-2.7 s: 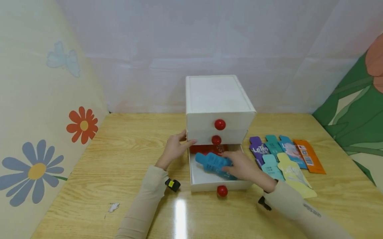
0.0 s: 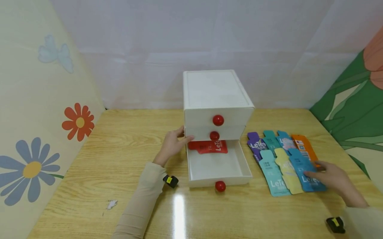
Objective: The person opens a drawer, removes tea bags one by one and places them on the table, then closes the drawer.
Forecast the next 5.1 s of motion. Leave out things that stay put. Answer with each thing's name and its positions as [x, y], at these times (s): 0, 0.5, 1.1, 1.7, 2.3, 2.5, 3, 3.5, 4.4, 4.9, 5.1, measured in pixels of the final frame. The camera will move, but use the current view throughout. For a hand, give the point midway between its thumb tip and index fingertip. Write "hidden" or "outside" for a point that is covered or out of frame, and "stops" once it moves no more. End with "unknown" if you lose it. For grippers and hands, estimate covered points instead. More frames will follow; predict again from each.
right hand: [319, 167] [305, 157] [270, 153] [235, 156] [222, 154] [220, 153] [221, 154] [217, 148] stops

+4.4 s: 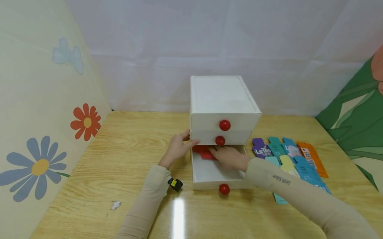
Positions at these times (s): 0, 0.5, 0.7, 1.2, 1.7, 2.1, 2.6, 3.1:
red tea packet: [207, 153] [208, 153] [209, 153] [213, 159] [214, 160] [216, 156] [223, 157] [238, 155]
right hand: [221, 154] [220, 154] [221, 153] [225, 160] [227, 162] [230, 159] [237, 160] [251, 160]

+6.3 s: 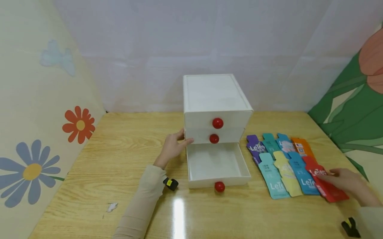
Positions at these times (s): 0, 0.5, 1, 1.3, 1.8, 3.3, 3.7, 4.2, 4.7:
white drawer with red knob: [217, 171] [217, 171] [217, 171] [217, 171] [217, 171] [217, 167] [216, 162] [215, 159] [215, 156]

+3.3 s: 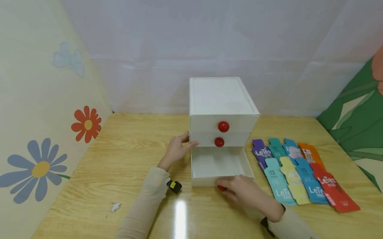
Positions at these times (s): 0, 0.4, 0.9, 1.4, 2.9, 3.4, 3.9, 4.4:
white drawer with red knob: [221, 171] [221, 165] [220, 162] [220, 160] [218, 152] stops
right hand: [227, 189] [226, 179] [225, 175] [224, 171] [222, 157] stops

